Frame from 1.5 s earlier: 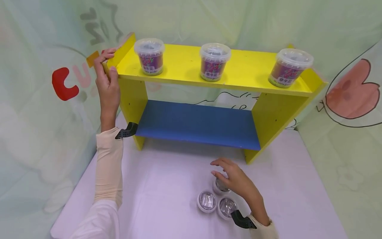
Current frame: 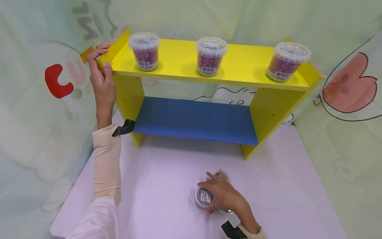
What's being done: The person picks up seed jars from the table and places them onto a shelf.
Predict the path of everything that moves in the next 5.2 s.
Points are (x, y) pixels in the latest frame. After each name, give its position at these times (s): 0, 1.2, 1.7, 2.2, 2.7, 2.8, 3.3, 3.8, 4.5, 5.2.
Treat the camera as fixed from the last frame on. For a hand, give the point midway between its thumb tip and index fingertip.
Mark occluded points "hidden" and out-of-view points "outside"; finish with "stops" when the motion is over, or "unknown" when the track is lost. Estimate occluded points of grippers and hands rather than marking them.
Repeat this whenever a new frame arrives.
small seed jar with red label: (204, 197) (206, 157) (207, 150) (196, 142) (176, 137) (172, 134) (157, 125) (152, 120) stops
right hand: (211, 199) (216, 152) (217, 144) (207, 136) (186, 133) (183, 131) (168, 122) (162, 119) (163, 121) (168, 126)

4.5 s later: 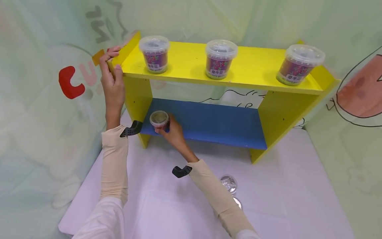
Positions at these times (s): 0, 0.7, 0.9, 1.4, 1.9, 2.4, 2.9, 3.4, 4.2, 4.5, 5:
small seed jar with red label: (228, 185) (228, 185) (228, 185) (228, 185) (228, 185) (225, 183) (224, 180) (223, 173) (223, 164) (225, 159) (217, 140)
right hand: (170, 122) (175, 127) (179, 132) (198, 147) (223, 168) (231, 181) (233, 179) (231, 171) (232, 158) (233, 154) (227, 138)

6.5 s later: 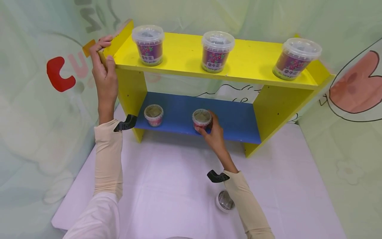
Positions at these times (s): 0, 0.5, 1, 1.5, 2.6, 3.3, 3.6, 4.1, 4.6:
small seed jar with red label: (225, 200) (225, 200) (225, 200) (225, 200) (226, 175) (229, 163) (233, 159) (237, 156) (246, 148)
right hand: (211, 119) (217, 126) (222, 158) (227, 193) (232, 171) (240, 158) (243, 154) (246, 152) (254, 143)

